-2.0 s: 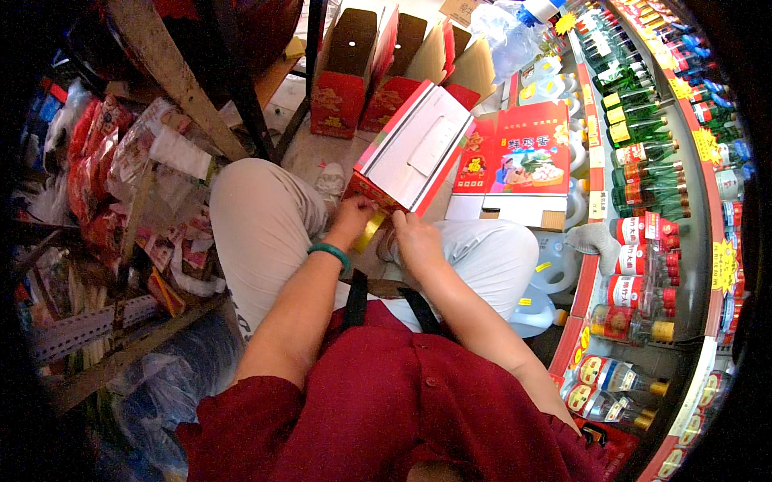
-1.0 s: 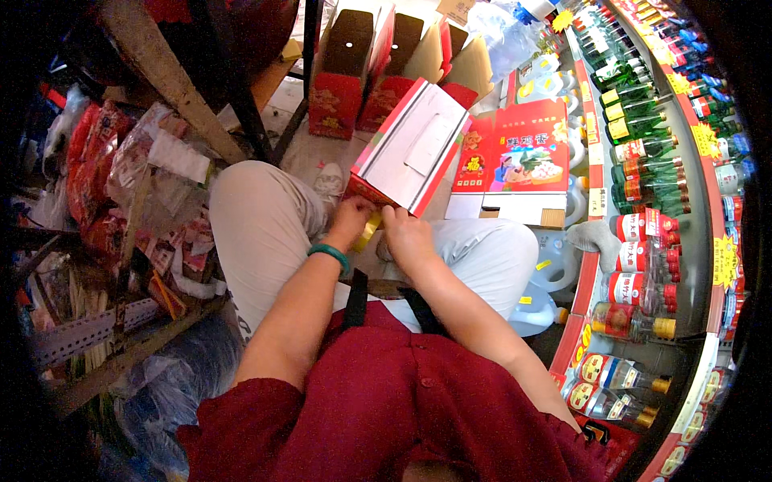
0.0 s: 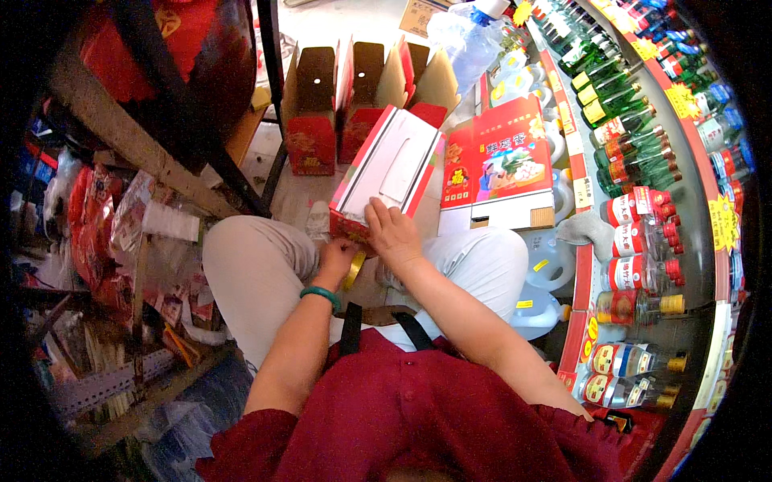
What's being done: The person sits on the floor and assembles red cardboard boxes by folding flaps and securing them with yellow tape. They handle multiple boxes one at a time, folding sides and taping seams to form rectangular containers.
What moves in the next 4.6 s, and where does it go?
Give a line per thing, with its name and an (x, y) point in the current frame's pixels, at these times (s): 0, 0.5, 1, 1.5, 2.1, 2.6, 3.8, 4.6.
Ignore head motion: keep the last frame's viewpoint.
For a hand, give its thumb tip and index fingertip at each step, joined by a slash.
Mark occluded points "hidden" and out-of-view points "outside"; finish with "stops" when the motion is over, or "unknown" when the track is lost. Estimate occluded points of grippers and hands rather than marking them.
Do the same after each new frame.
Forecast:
yellow tape roll: (355, 270) (343, 269) (345, 272) (349, 274) (356, 280) (363, 279) (370, 284) (366, 278)
small teal utility knife: (435, 221) (471, 206) (599, 190) (596, 187) hidden hidden hidden hidden
left hand: (355, 247)/(353, 247) (346, 248)/(346, 249) (348, 253)/(346, 253) (354, 254)/(354, 253) (356, 259)/(356, 260) (366, 260)/(363, 260) stops
right hand: (378, 228)/(370, 207) (459, 218)/(469, 200) (592, 190)/(596, 188) (496, 163)/(502, 145) (384, 189)/(403, 160) (386, 147)/(402, 132) (376, 158)/(401, 131) (407, 148)/(427, 126)

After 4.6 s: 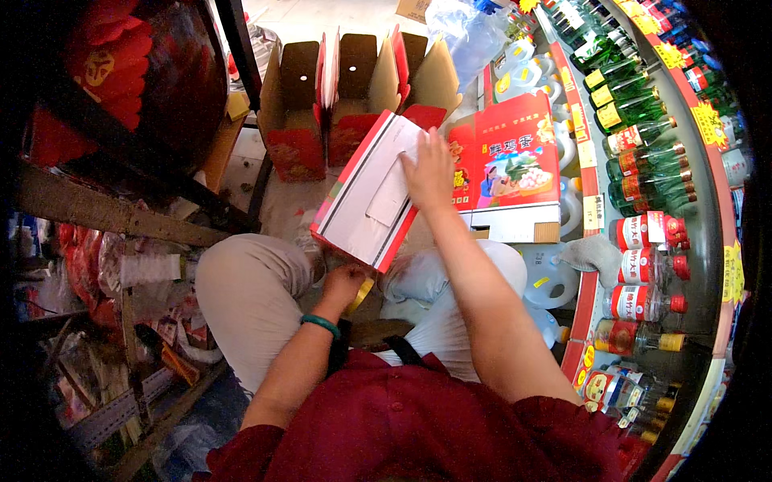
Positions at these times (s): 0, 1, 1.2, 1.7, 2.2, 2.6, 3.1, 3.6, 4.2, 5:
red cardboard gift box: (376, 195) (390, 237) (401, 255) (433, 275) (406, 264) (387, 267) (400, 273) (374, 197) (293, 207) (314, 180)
yellow tape roll: (359, 294) (345, 300) (336, 296) (311, 284) (318, 257) (324, 255) (314, 249) (345, 263) (346, 268) (352, 274)
left hand: (364, 273)/(361, 273) (348, 274)/(347, 265) (340, 292)/(338, 286) (305, 270)/(302, 272) (343, 262)/(339, 259) (343, 260)/(339, 257) (309, 242)/(305, 242) (337, 250)/(333, 251) (342, 256)/(338, 255) (348, 263)/(344, 261)
right hand: (400, 160)/(423, 135) (442, 207)/(461, 195) (435, 229)/(452, 216) (426, 301)/(441, 283) (459, 206)/(471, 189) (430, 198)/(444, 174) (465, 189)/(476, 193) (418, 143)/(422, 142) (300, 167)/(301, 152) (351, 178)/(351, 177)

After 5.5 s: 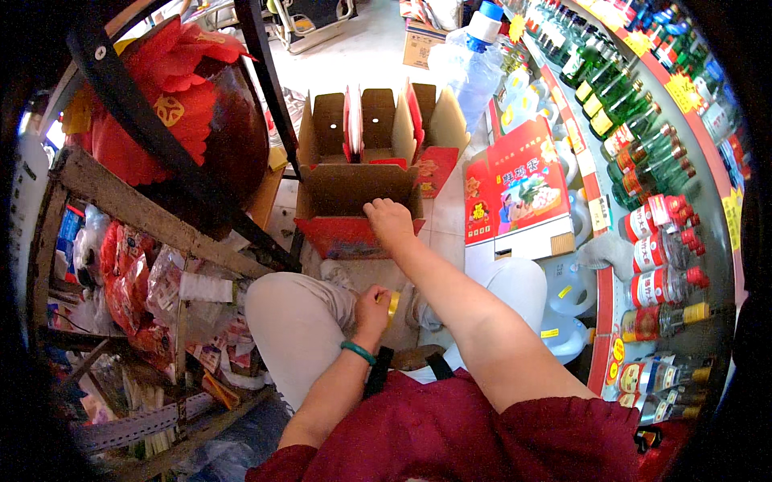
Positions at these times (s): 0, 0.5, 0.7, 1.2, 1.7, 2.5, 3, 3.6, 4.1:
red cardboard gift box: (358, 213) (354, 174) stops
yellow tape roll: (393, 304) (398, 312) (408, 310) (402, 310) (392, 310) (398, 312) (396, 313) (395, 313) (392, 302)
left hand: (389, 293)/(385, 293) (398, 299)/(393, 299) (408, 299)/(402, 299) (403, 297)/(399, 297) (392, 293)/(389, 294) (397, 294)/(396, 295) (397, 294)/(396, 297) (396, 294)/(394, 297) (385, 284)/(383, 285)
right hand: (372, 215)/(370, 210) (434, 268)/(434, 261) (434, 278)/(436, 276) (439, 268)/(439, 264) (539, 237)/(543, 240) (547, 243)/(550, 248) (543, 236)/(543, 240) (522, 229)/(527, 227) (567, 155)/(566, 161)

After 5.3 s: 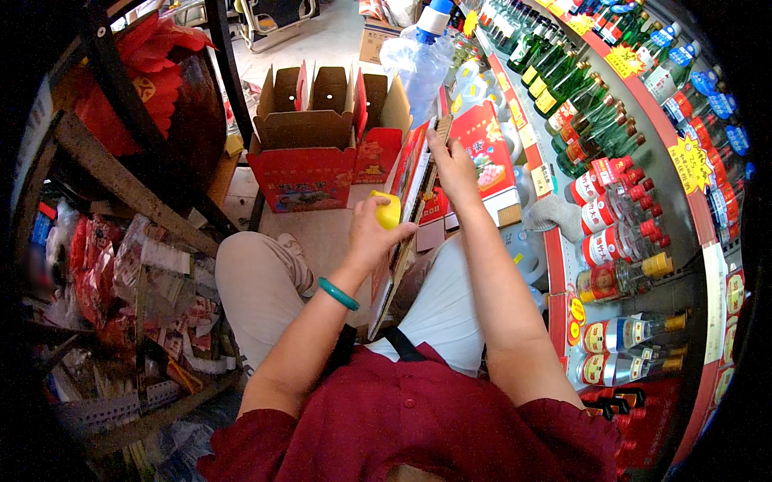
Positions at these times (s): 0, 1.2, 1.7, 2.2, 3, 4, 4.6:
red cardboard gift box: (410, 217) (381, 223) (384, 222) (399, 236) (379, 216) (387, 234) (388, 237)
yellow tape roll: (386, 210) (311, 189) (332, 186) (331, 241) (320, 224) (327, 224) (327, 224)
left hand: (411, 227)/(385, 201) (339, 203)/(333, 191) (364, 201)/(360, 190) (344, 256)/(337, 242) (335, 230)/(323, 220) (345, 232)/(333, 223) (346, 235)/(333, 225)
right hand: (431, 134)/(435, 148) (456, 157)/(465, 142) (403, 227)/(427, 205) (457, 187)/(459, 191) (402, 165)/(410, 130) (387, 223)/(387, 215) (396, 272)/(393, 241)

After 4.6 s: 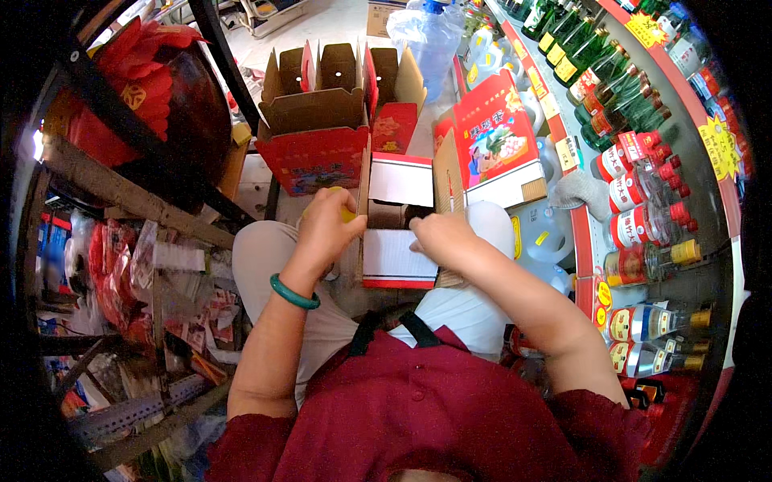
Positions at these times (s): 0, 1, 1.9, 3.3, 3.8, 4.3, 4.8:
yellow tape roll: (341, 210) (352, 210) (359, 225) (348, 217) (351, 218) (363, 216) (349, 213)
left hand: (362, 220)/(348, 210) (373, 221)/(356, 212) (371, 208)/(359, 216) (400, 225)/(380, 215) (401, 234)/(384, 219) (377, 217)/(362, 210) (375, 214)/(350, 215)
right hand: (417, 256)/(413, 223) (450, 190)/(462, 169) (401, 210)/(419, 181) (409, 207)/(424, 181) (414, 205)/(424, 181) (418, 205)/(427, 183) (425, 203)/(428, 182)

